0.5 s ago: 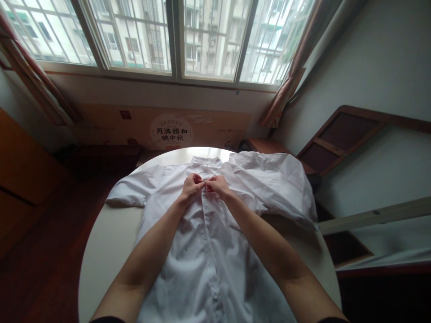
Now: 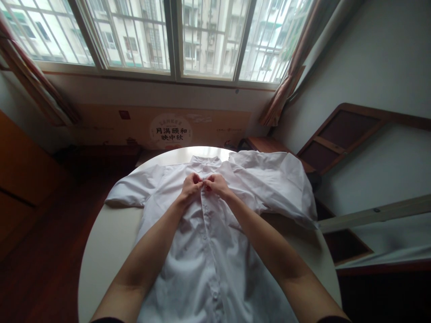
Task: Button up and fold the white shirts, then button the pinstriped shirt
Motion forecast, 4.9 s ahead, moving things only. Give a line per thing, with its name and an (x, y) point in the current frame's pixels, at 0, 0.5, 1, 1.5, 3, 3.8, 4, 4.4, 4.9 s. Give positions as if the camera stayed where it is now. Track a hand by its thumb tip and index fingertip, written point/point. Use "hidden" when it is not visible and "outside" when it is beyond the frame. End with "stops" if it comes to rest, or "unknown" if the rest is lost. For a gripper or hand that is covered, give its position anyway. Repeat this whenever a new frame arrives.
white button-up shirt: (209, 231) (209, 233) (206, 235) (206, 233) (204, 232) (204, 235) (203, 225) (204, 221) (203, 221)
left hand: (205, 183)/(200, 182) (202, 185)/(202, 184) (201, 179)/(201, 173) (208, 247)/(196, 237) outside (173, 184)/(172, 174) (164, 175)/(157, 169) (157, 157)/(154, 159) (207, 195)/(206, 183)
right hand: (205, 182)/(205, 185) (212, 186)/(209, 183) (215, 198)/(218, 186) (208, 200)/(211, 198) outside (259, 175)/(267, 162) (249, 178)/(252, 173) (266, 151)/(264, 152) (243, 175)/(245, 168)

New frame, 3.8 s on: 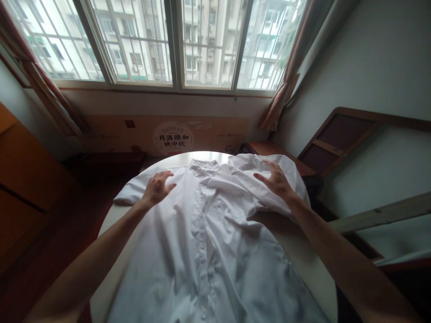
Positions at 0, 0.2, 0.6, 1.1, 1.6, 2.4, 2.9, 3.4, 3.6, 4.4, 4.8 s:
white button-up shirt: (203, 233) (203, 226) (204, 220) (202, 221) (205, 224) (200, 229) stops
left hand: (174, 185)/(174, 177) (166, 178)/(160, 172) (159, 162)/(157, 163) (205, 196)/(205, 184) (203, 197)/(204, 195) (200, 206)/(198, 207) (200, 202)/(199, 204) (199, 198)/(198, 201) stops
right hand: (254, 176)/(261, 164) (246, 179)/(249, 175) (259, 154)/(258, 155) (239, 177)/(242, 170) (273, 178)/(276, 177) (199, 196)/(204, 199) (208, 197)/(208, 201) (204, 201)/(201, 201) stops

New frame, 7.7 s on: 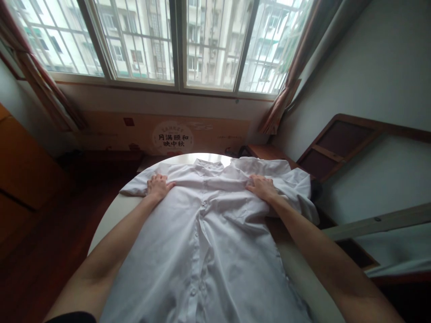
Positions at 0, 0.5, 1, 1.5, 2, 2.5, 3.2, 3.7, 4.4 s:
white button-up shirt: (202, 229) (212, 210) (208, 210) (209, 213) stops
left hand: (174, 182)/(167, 178) (166, 162)/(164, 164) (206, 224)/(206, 207) (201, 225)/(204, 216) (203, 209)/(203, 211) (205, 209)/(204, 212) (206, 206)/(206, 210) (204, 204)/(206, 210) outside/(200, 294)
right hand: (246, 186)/(250, 178) (254, 142)/(252, 138) (211, 211)/(214, 207) (213, 205)/(212, 208) (207, 210)/(207, 211) (210, 211)/(206, 211) (207, 210)/(206, 210) (206, 208)/(207, 210) (230, 314)/(224, 286)

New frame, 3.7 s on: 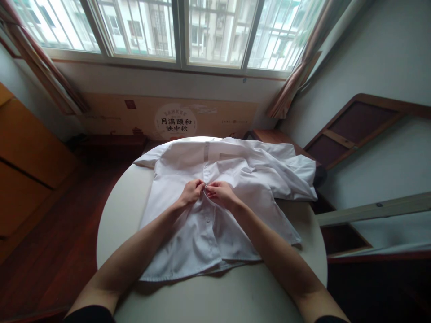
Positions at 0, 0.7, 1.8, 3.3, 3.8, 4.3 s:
left hand: (204, 185)/(206, 189) (204, 290)/(197, 258) (208, 234)/(205, 231) (208, 201)/(206, 203) (210, 203)/(207, 206) (211, 204)/(207, 209)
right hand: (205, 188)/(207, 190) (223, 274)/(219, 253) (218, 238)/(221, 235) (217, 203)/(217, 203) (213, 205)/(210, 203) (213, 204)/(209, 200)

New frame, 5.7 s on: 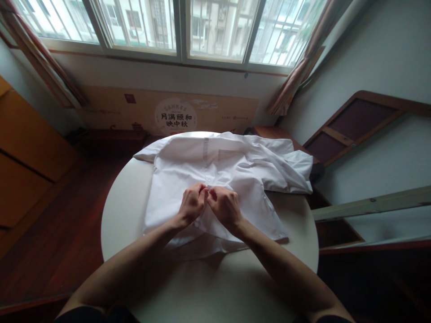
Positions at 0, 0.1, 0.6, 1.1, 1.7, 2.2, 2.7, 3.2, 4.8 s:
white button-up shirt: (209, 184) (210, 184) (209, 183) (211, 184) (212, 183) (206, 202) (206, 202) (205, 182) (204, 185)
left hand: (206, 189)/(208, 194) (206, 189)/(208, 195) (208, 190)/(209, 197) (204, 194)/(204, 192) (183, 227)/(181, 233) (191, 221)/(200, 208) (187, 173)/(188, 167) (176, 144)/(173, 144) (159, 133)/(159, 133)
right hand: (211, 194)/(209, 197) (210, 193)/(210, 197) (211, 196)/(208, 199) (217, 195)/(217, 197) (237, 239)/(244, 242) (241, 247)/(233, 236) (235, 170)/(235, 166) (242, 140)/(245, 143) (211, 171)/(212, 162)

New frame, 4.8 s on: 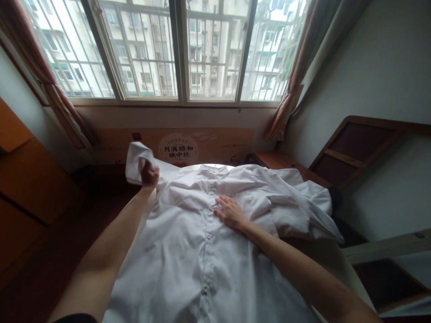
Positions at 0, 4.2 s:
left hand: (159, 173)/(159, 172) (175, 191)/(170, 183)

